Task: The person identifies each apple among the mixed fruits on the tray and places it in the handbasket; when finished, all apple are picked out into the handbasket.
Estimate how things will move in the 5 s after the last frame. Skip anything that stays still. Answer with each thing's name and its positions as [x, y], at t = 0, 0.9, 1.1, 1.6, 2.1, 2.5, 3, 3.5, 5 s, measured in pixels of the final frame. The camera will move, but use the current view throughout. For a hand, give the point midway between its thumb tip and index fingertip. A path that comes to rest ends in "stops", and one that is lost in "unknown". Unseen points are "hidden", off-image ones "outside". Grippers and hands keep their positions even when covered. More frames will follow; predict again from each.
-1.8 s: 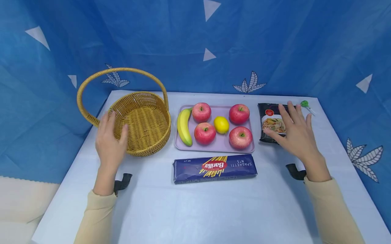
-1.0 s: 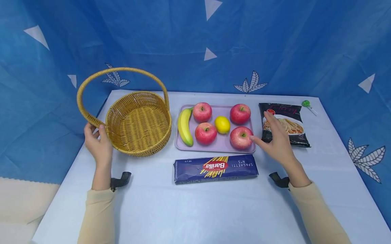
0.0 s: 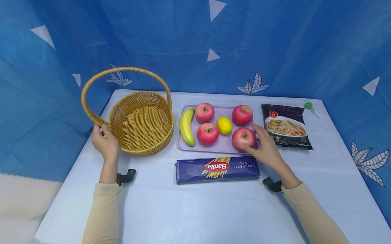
red apple: [244, 140] [244, 139] [245, 136] [231, 123] [190, 108] [157, 107] [137, 111] [136, 114] [135, 117]
right hand: [247, 135] [245, 136] [247, 133] [232, 120] [189, 105] [156, 104] [135, 110] [133, 113] [136, 115]

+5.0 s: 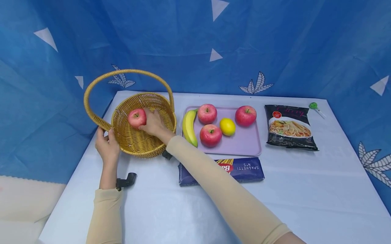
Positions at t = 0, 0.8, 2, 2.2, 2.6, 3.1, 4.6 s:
right hand: [139, 117] [138, 118] [238, 102] [252, 98] [257, 98] [254, 105] [249, 113]

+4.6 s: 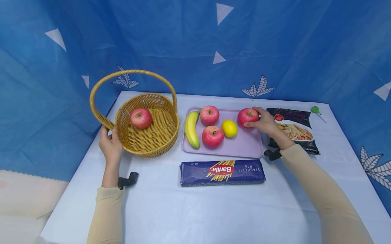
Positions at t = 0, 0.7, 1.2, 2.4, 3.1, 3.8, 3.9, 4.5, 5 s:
red apple: [248, 118] [242, 108] [212, 110] [150, 123] [141, 128] [139, 129] [139, 131] stops
right hand: [250, 115] [245, 104] [212, 106] [148, 121] [138, 127] [136, 129] stops

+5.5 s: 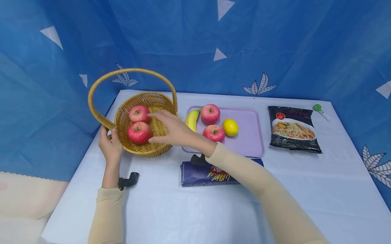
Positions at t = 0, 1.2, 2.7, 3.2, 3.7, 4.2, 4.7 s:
red apple: [214, 134] [214, 134] [212, 136] [212, 135] [211, 133] [197, 119] [168, 109]
right hand: [147, 127] [214, 123] [212, 133] [211, 133] [210, 130] [196, 116] [166, 105]

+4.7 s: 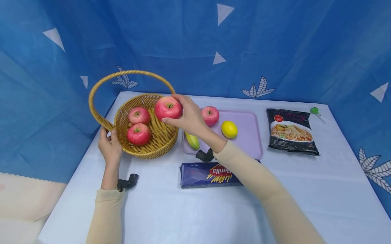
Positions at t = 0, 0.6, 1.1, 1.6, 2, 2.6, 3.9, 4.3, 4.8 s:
red apple: [168, 110] [152, 108] [154, 112] stops
right hand: [166, 106] [150, 105] [152, 109] [152, 108] [152, 108] [156, 108] [161, 112] [187, 102] [209, 95]

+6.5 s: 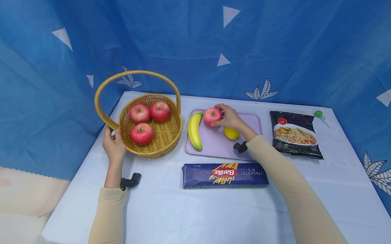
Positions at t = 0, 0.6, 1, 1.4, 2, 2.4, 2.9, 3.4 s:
red apple: [213, 117] [213, 114] [213, 110] [200, 108] [164, 117] [161, 123] stops
right hand: [213, 115] [214, 113] [214, 108] [201, 106] [161, 114] [158, 121] [159, 126] [160, 126]

